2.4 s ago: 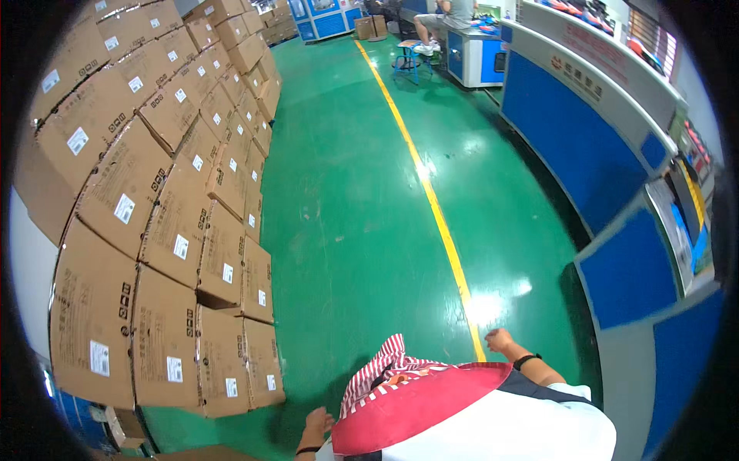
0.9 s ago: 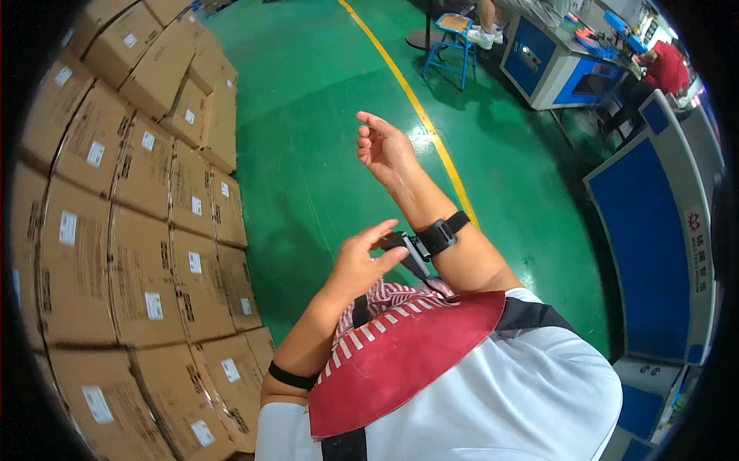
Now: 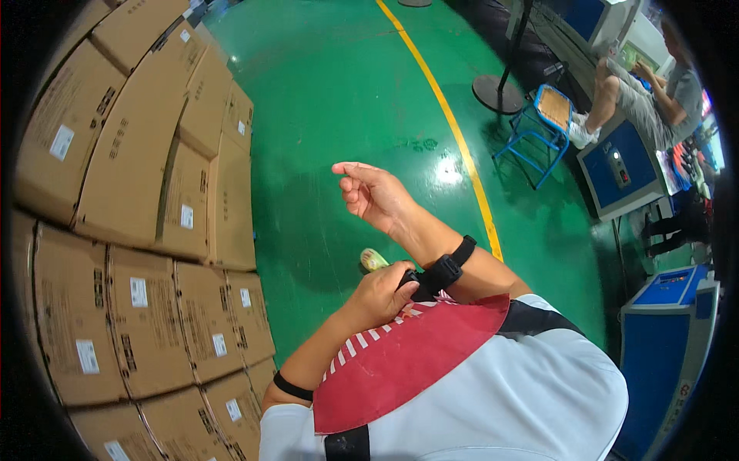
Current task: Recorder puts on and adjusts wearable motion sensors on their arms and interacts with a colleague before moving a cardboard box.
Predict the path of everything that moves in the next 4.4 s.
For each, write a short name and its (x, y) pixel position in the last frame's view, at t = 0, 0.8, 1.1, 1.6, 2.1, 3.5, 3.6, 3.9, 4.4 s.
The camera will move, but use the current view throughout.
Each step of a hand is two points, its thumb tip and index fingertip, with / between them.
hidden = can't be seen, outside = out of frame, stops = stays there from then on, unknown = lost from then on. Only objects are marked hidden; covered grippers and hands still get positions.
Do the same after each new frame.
black wrist sensor with strap: (420, 284) (336, 44) (319, 30) (295, 7) outside outside outside outside outside
left hand: (416, 284)/(414, 272) (332, 47)/(330, 44) (318, 31)/(317, 31) (294, 8)/(295, 8) outside outside outside outside outside
right hand: (349, 167)/(338, 169) (304, 18)/(299, 20) (289, 20)/(285, 23) outside/(280, 1) outside (254, 0)/(254, 2) (254, 1)/(254, 3) (254, 8)/(255, 8) outside

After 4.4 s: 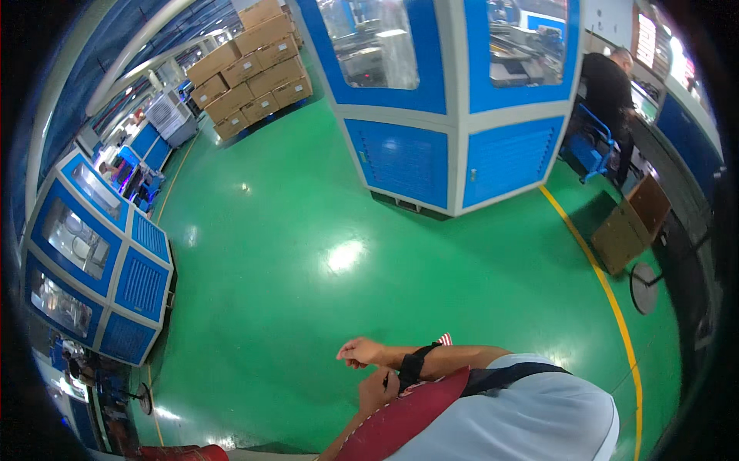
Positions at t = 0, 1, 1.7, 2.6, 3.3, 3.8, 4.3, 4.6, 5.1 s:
black wrist sensor with strap: (405, 375) (279, 176) (258, 131) (268, 94) (276, 81) (289, 67) (293, 63) (295, 61) (308, 56)
left hand: (393, 374)/(390, 376) (270, 177)/(274, 178) (254, 133)/(253, 135) (263, 94)/(269, 97) (272, 81)/(277, 83) (286, 67)/(289, 67) (290, 63)/(293, 63) (292, 61)/(296, 61) (305, 57)/(309, 56)
right hand: (340, 354)/(339, 360) (256, 180)/(254, 184) (244, 143)/(242, 146) (259, 100)/(257, 102) (274, 85)/(272, 85) (287, 69)/(286, 70) (295, 61)/(294, 62) (299, 60)/(298, 60) (309, 58)/(307, 58)

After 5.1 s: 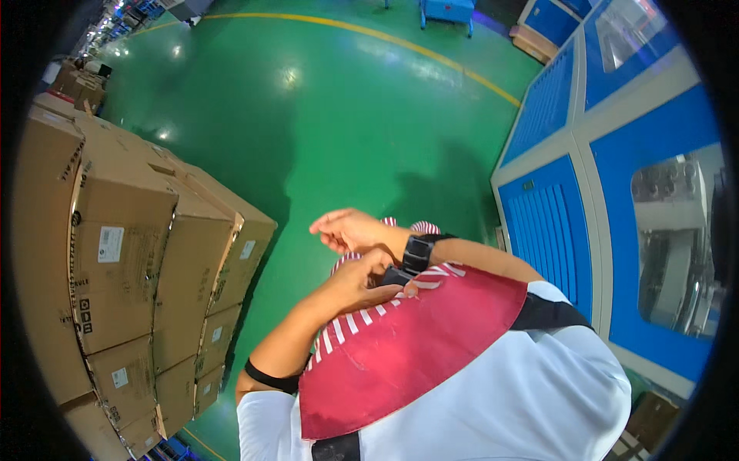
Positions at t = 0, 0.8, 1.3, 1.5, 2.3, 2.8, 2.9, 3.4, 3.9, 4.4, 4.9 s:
black wrist sensor with strap: (398, 273) (272, 137) (260, 52) (248, 43) (197, 21) (174, 23) (167, 23) (144, 12) (137, 11) (127, 26) (124, 31)
left hand: (391, 291)/(393, 269) (268, 134)/(269, 138) (257, 50)/(258, 56) (244, 40)/(244, 47) (195, 20)/(196, 25) (172, 24)/(172, 26) (166, 24)/(165, 26) (144, 12)/(144, 13) (138, 11)/(135, 12) (125, 28)/(126, 27) (123, 31)/(124, 32)
right hand: (320, 225)/(313, 231) (233, 133)/(229, 140) (230, 70)/(227, 75) (219, 62)/(217, 69) (187, 45)/(187, 49) (161, 40)/(161, 44) (155, 40)/(155, 44) (133, 11)/(131, 14) (132, 8)/(129, 8) (124, 28)/(122, 29) (120, 30)/(118, 32)

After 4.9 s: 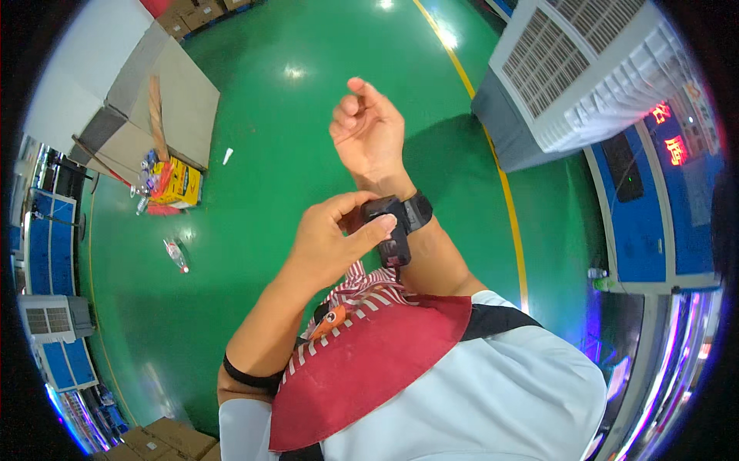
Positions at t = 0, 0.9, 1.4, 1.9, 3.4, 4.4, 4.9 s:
black wrist sensor with strap: (389, 228) (342, 24) outside outside outside outside outside
left hand: (387, 221)/(383, 204) (329, 21)/(336, 25) outside outside outside outside outside
right hand: (370, 88)/(353, 87) outside outside outside outside outside outside

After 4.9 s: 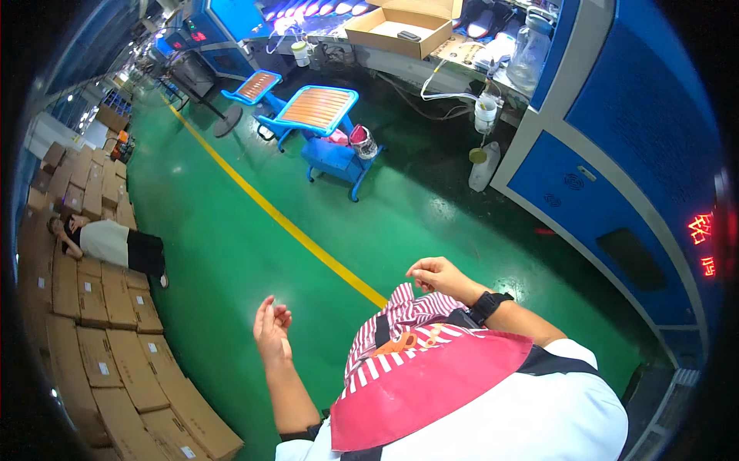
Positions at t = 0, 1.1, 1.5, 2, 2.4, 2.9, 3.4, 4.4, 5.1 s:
black wrist sensor with strap: (468, 317) hidden hidden hidden hidden hidden hidden (345, 56) (340, 56)
left hand: (268, 307)/(270, 298) (334, 38)/(334, 37) (341, 51)/(344, 40) (338, 55)/(346, 43) (336, 56)/(345, 42) (343, 57)/(352, 41) (339, 45)/(346, 42) (343, 53)/(352, 55) (341, 49)/(344, 53)
right hand: (415, 272)/(410, 278) (448, 57)/(444, 58) (448, 42)/(446, 44) (423, 36)/(421, 39) (397, 41)/(395, 41) (363, 38)/(360, 39) (358, 39)/(356, 41) (372, 30)/(371, 30) (353, 40)/(349, 43)

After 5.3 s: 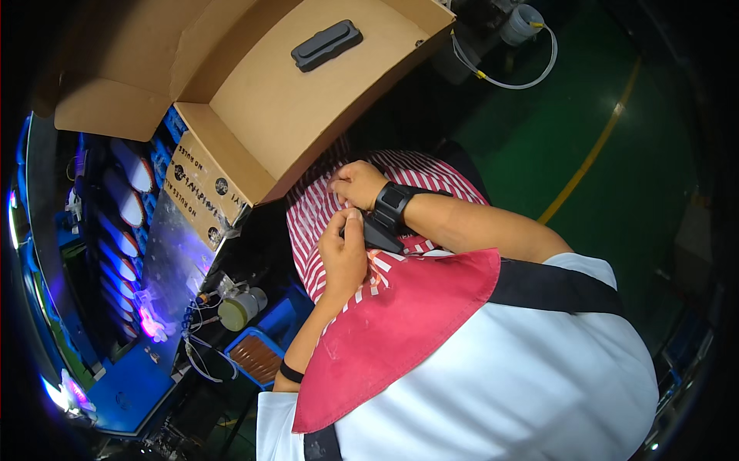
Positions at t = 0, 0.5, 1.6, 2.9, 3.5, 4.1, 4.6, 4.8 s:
black wrist sensor with strap: (380, 227) (402, 240) (331, 226) (357, 231) (357, 246) (340, 220) (374, 208) (393, 201)
left hand: (353, 214)/(361, 214) (383, 224)/(388, 226) (315, 215)/(324, 220) (327, 240)/(333, 237) (326, 255)/(336, 253) (324, 232)/(329, 224) (358, 203)/(358, 197) (365, 212)/(363, 206)
right hand: (331, 184)/(331, 191) (393, 235)/(378, 224) (435, 246)/(408, 231) (350, 260)/(343, 239) (353, 274)/(349, 258) (343, 270)/(338, 245) (374, 255)/(360, 226) (378, 257)/(367, 231)

